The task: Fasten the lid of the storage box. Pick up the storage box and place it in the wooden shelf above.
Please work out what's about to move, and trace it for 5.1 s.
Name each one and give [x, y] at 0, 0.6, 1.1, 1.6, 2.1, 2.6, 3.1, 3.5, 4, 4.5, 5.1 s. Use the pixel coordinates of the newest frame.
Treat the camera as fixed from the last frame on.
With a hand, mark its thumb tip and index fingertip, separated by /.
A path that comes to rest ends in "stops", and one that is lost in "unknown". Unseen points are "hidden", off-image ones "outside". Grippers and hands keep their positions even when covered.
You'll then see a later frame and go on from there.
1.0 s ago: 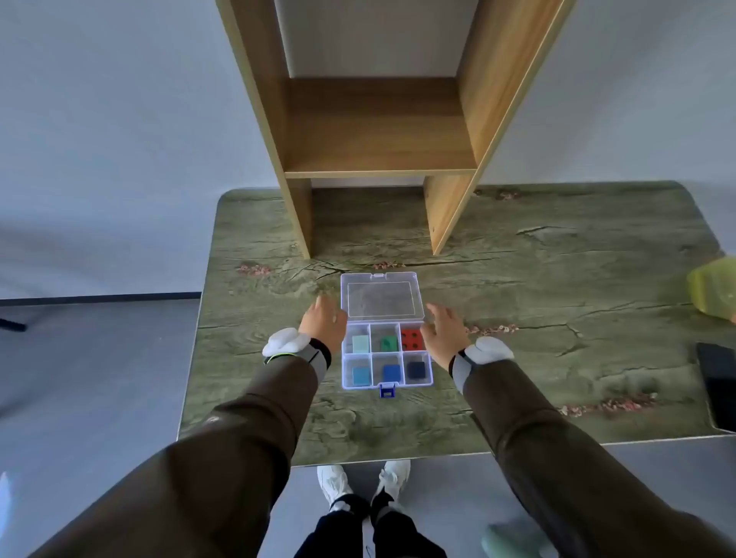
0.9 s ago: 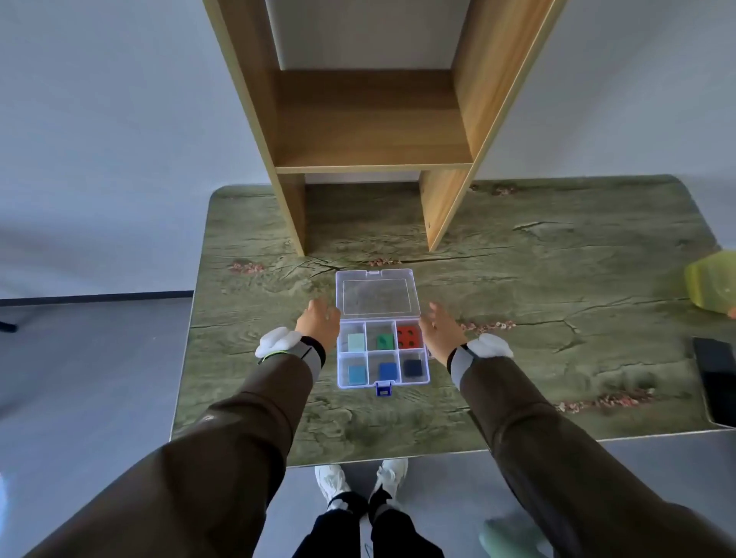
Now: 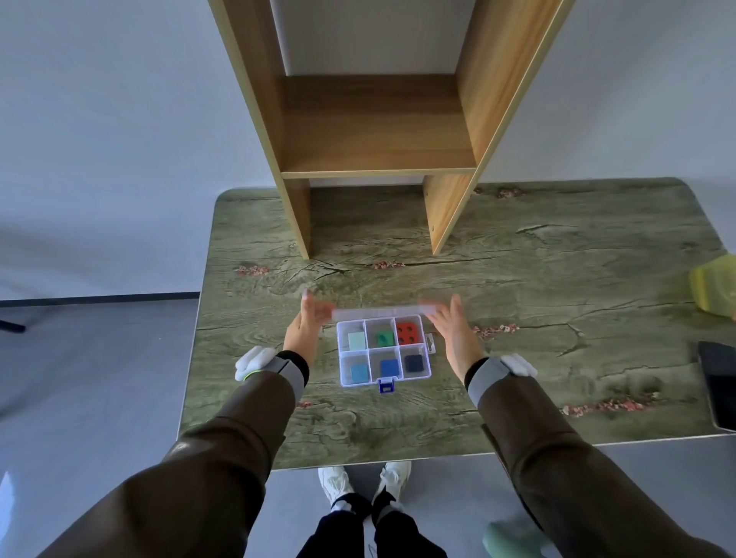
clear plastic compartment storage box: [384, 349] [383, 349] [382, 349] [382, 348] [382, 348] [383, 331] [390, 254] [406, 121] outside outside outside
left hand: [307, 292]/[339, 308] [337, 341]/[339, 339] [343, 342]/[335, 341] [345, 346]/[344, 356] [344, 346]/[339, 356] [352, 326]/[344, 338] [340, 248]/[335, 257] [319, 120]/[312, 115] outside outside outside
right hand: [456, 298]/[420, 304] [391, 401]/[396, 342] [386, 390]/[397, 347] [385, 380]/[395, 343] [426, 348]/[430, 342] [432, 331]/[430, 327] [446, 262]/[452, 242] [507, 129]/[518, 94] outside outside outside

